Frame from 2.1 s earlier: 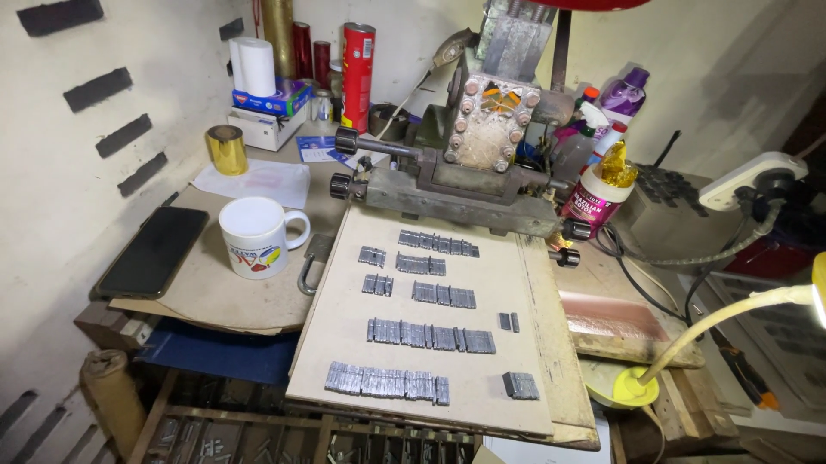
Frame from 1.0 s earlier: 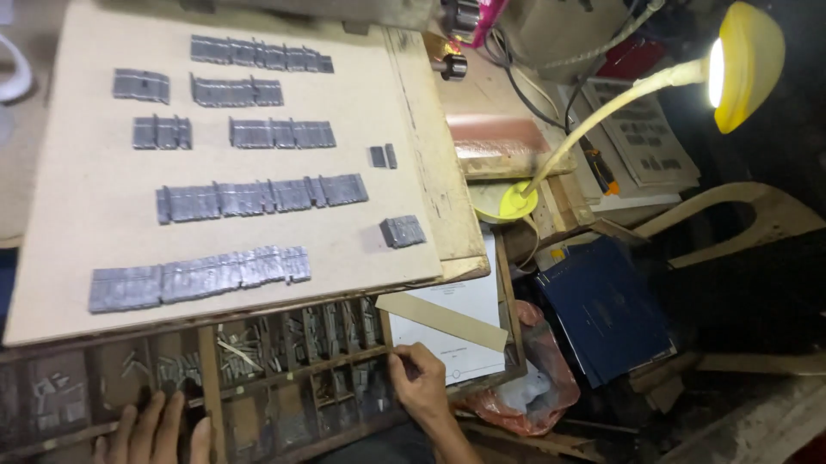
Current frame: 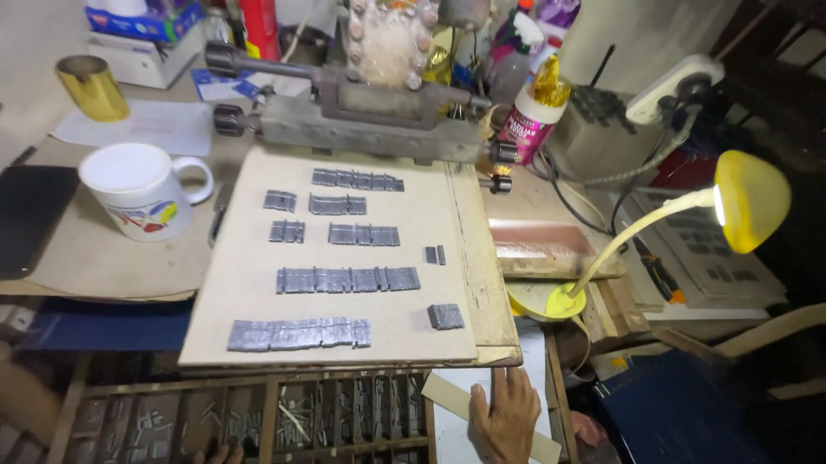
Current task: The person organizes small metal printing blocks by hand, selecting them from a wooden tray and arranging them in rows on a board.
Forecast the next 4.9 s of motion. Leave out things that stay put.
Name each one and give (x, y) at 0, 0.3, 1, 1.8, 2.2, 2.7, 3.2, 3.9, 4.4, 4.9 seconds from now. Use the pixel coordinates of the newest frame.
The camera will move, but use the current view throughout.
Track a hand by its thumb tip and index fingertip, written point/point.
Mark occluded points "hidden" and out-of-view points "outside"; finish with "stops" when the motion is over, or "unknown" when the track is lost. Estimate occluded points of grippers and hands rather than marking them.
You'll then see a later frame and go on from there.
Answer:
small block of metal type: (445, 316) (445, 316) (445, 316) (445, 316) (427, 310) stops
small bunch of metal type pieces: hidden hidden hidden hidden hidden (446, 313) (445, 314) outside outside outside
right hand: (478, 387)/(496, 360) (480, 385)/(497, 361) (493, 372)/(501, 355) (448, 330)/(438, 254) (446, 326)/(439, 254) (446, 327)/(441, 255) (453, 329)/(446, 276) outside outside outside

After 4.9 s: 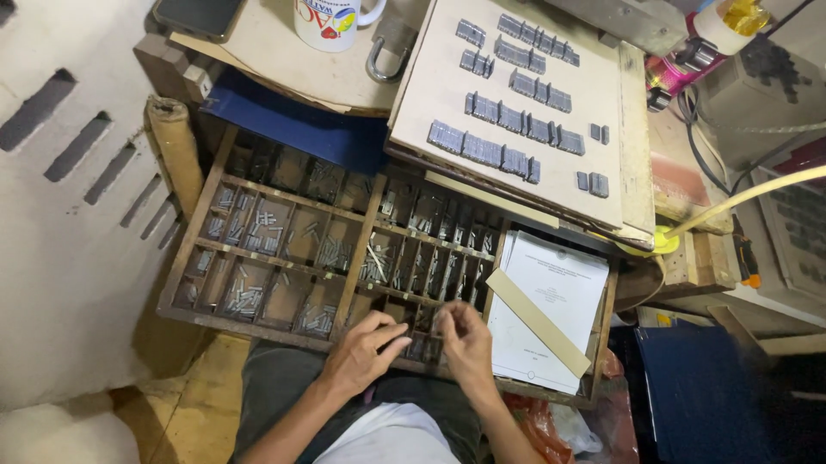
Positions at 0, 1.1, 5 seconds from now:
left hand: (406, 341)/(406, 322) (375, 335)/(377, 335) unknown
right hand: (442, 316)/(437, 316) (423, 276)/(426, 262) (625, 202)/(615, 179)

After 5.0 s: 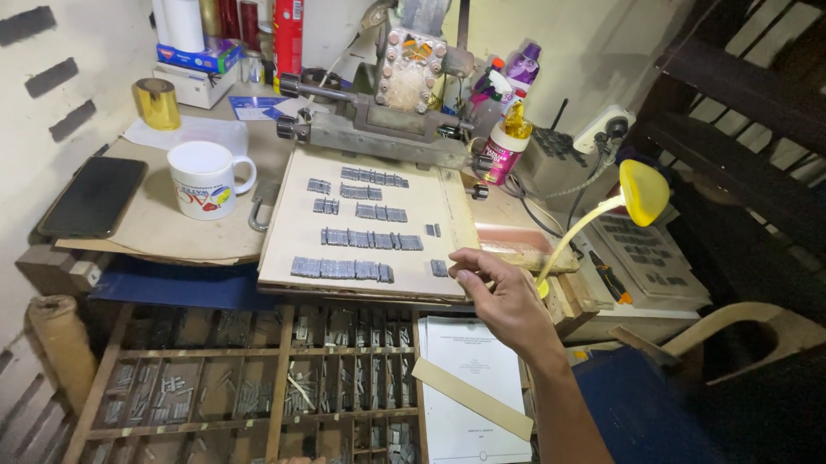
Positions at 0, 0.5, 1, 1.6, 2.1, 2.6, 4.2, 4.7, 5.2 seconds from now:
right hand: (460, 275)/(448, 261) (502, 304)/(498, 291) (428, 421)/(422, 412) (414, 441)/(412, 438) (413, 441)/(411, 439) (413, 441)/(411, 437) (452, 281)/(452, 240) (482, 283)/(475, 257) (275, 433)/(268, 417)

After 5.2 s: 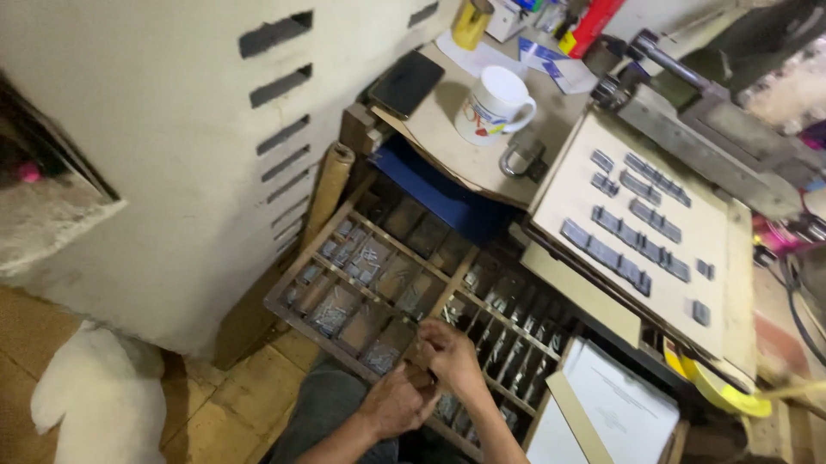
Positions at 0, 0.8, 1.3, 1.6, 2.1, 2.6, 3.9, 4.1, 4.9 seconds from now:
thin metal type pieces: hidden (377, 339) (373, 346) (383, 366) (426, 354) (351, 303) (338, 279) (345, 286) (395, 308)
left hand: (440, 395)/(426, 404) (391, 322)/(398, 318) (387, 336)/(394, 336) (399, 362)/(408, 357) (419, 363)/(430, 333) (346, 319)/(357, 296) (345, 288)/(341, 265) (350, 296)/(355, 280) (381, 338)/(390, 308)
right hand: (422, 340)/(420, 325) (444, 387)/(445, 381) (418, 398)/(423, 383) (444, 377)/(448, 375) (439, 364)/(447, 350) (374, 274)/(371, 295) (382, 240)/(380, 245) (394, 286)/(387, 286) (399, 322)/(395, 295)

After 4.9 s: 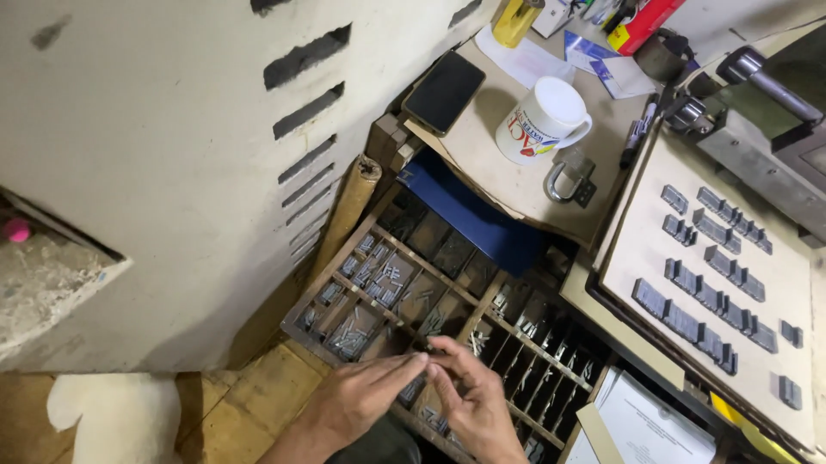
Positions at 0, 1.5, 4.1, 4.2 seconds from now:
thin metal type pieces: (425, 356) (506, 431) hidden hidden
left hand: (409, 389)/(419, 357) (503, 452)/(515, 432) unknown
right hand: (429, 372)/(424, 340) (508, 422)/(500, 429) (822, 427)/outside (808, 411)/(820, 357)

